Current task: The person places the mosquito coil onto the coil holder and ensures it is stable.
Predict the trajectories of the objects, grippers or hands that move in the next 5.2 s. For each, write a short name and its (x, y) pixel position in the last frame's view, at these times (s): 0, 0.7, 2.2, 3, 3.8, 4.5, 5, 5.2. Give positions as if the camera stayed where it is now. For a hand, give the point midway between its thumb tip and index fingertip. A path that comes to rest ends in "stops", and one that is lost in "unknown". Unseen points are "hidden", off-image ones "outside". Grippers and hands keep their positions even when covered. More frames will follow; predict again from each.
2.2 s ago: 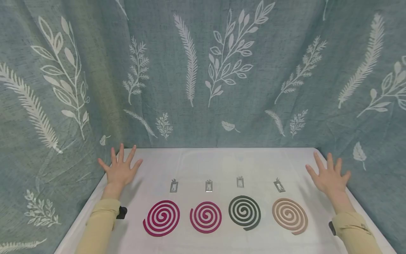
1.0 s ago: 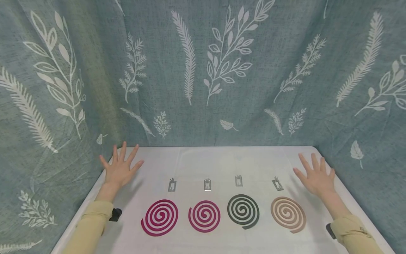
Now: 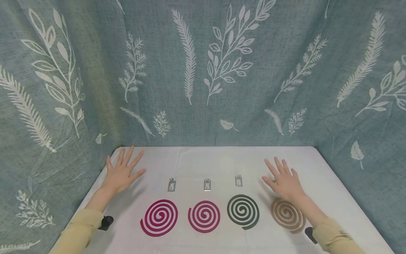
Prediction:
left hand: (139, 160) (139, 170) (146, 194) (149, 203) (149, 205) (151, 204) (150, 201) (151, 201)
right hand: (254, 167) (227, 178) (183, 202) (170, 211) (169, 211) (170, 210) (170, 204) (170, 203)

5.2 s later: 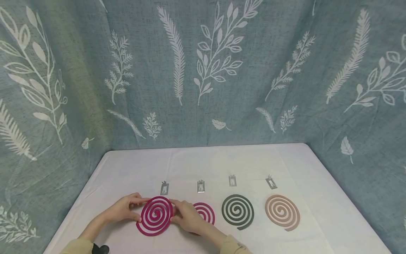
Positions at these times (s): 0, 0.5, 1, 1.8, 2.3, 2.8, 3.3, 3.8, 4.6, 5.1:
large magenta mosquito coil: (155, 215) (156, 215) (158, 209) (161, 194) (164, 186) (164, 179) (164, 179) (165, 181) stops
left hand: (142, 206) (144, 205) (143, 201) (143, 189) (145, 183) (144, 179) (145, 180) (145, 182) stops
right hand: (162, 207) (163, 206) (166, 199) (170, 188) (173, 182) (173, 178) (172, 179) (172, 181) (171, 184) (171, 185)

